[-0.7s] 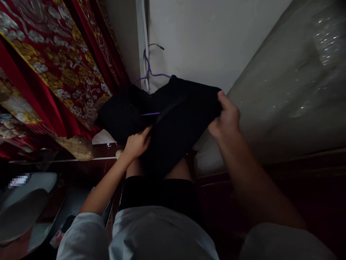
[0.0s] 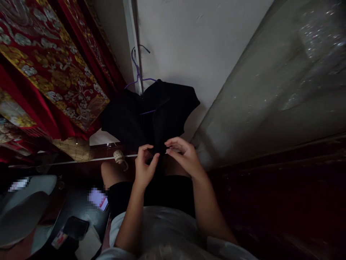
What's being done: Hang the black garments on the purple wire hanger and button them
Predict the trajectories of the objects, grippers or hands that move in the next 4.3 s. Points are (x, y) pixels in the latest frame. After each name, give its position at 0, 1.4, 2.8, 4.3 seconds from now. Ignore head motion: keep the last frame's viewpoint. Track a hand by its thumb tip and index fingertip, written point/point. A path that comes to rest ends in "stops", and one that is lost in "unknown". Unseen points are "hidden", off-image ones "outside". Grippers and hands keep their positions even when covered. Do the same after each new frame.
black garment: (154, 119) (155, 121) (147, 129) (147, 131)
left hand: (158, 155)/(153, 149) (149, 134)/(149, 134) (142, 109)/(151, 97) (147, 98)/(146, 103)
right hand: (164, 152)/(164, 148) (161, 159)/(165, 164) (147, 98)/(142, 113) (142, 106)/(144, 119)

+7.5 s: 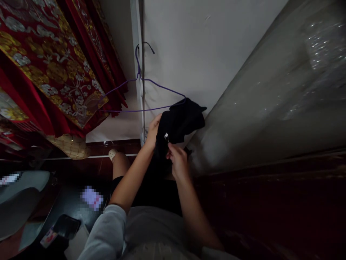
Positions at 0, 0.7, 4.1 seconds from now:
black garment: (174, 129) (153, 153) (148, 126)
left hand: (166, 114)/(169, 118) (142, 152)/(139, 159) (108, 88)/(106, 101)
right hand: (168, 143)/(170, 150) (155, 131)/(156, 134) (194, 85)/(174, 97)

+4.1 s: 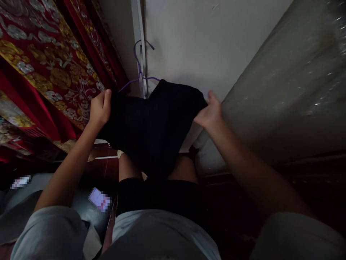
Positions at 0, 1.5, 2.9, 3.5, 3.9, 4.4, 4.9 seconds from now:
black garment: (154, 126) (152, 136) (153, 121) (147, 114) (150, 125) (152, 120) (155, 120)
purple wire hanger: (142, 83) (162, 90) (157, 73) (143, 66) (150, 78) stops
left hand: (111, 90)/(110, 103) (93, 122)/(100, 119) (144, 124)/(141, 130) (133, 140)/(136, 133) (146, 153)/(143, 144) (142, 141)/(136, 150) (157, 147)/(150, 148)
right hand: (203, 81)/(181, 95) (185, 118)/(190, 101) (189, 106)/(195, 86) (183, 99)/(188, 75) (164, 125)/(178, 102) (156, 162)/(158, 166) (162, 157)/(167, 170)

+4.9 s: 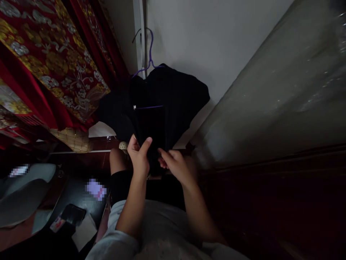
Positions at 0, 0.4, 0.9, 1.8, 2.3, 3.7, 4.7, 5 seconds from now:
black garment: (151, 112) (152, 113) (150, 110) (146, 119) (153, 122) (153, 122) (151, 139) (151, 147)
left hand: (151, 138)/(145, 140) (156, 147)/(152, 139) (154, 156)/(155, 155) (158, 148)/(159, 151) (151, 102)/(145, 88) (148, 104)/(146, 96) (133, 117)/(134, 120) (152, 121)/(153, 117)
right hand: (157, 149)/(161, 161) (157, 149)/(162, 162) (151, 147)/(156, 159) (155, 87)/(157, 95) (157, 108)/(155, 117) (151, 77)/(153, 90) (159, 130)/(161, 132) (145, 130)/(146, 127)

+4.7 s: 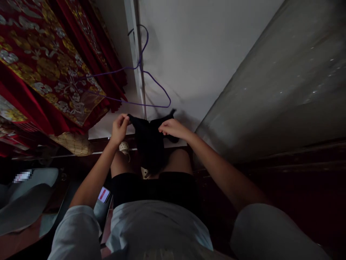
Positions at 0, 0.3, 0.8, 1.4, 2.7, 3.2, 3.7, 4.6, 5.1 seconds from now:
black garment: (150, 139) (150, 148) (147, 140) (156, 128) (159, 118) (163, 113) (156, 115) (132, 173) (140, 141)
purple wire hanger: (138, 79) (138, 79) (138, 79) (157, 67) (143, 72) (142, 63) (140, 70) (104, 102) (100, 105)
left hand: (130, 118)/(132, 121) (149, 122)/(150, 117) (128, 146)/(127, 147) (125, 122)/(123, 118) (122, 91)/(122, 88) (124, 79)/(126, 81) (108, 97)/(108, 99) (120, 101)/(130, 101) (94, 99)/(89, 97)
right hand: (157, 130)/(159, 132) (143, 130)/(143, 127) (149, 105)/(149, 107) (180, 90)/(190, 99) (200, 78)/(208, 86) unknown

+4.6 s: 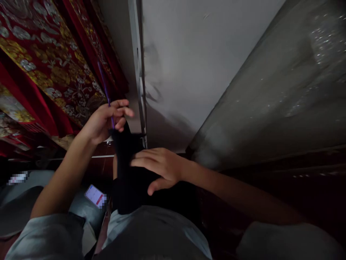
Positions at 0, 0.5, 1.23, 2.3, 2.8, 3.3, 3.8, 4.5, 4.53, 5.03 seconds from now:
black garment: (132, 173) (140, 144) (142, 137) (147, 111) (156, 122) (153, 118) (148, 120) (143, 121) (144, 121) (151, 124)
purple wire hanger: (110, 107) (106, 108) (101, 102) hidden (141, 83) stops
left hand: (124, 106)/(132, 107) (101, 104)/(96, 101) (135, 111)/(127, 114) (136, 131)/(135, 115) (152, 151)/(148, 144) (160, 156)/(159, 151) (150, 157)/(149, 157) (160, 148)/(157, 142) (159, 144)/(154, 136) (145, 87)/(143, 92)
right hand: (143, 185)/(130, 165) (163, 105)/(165, 119) (158, 101)/(169, 115) unknown

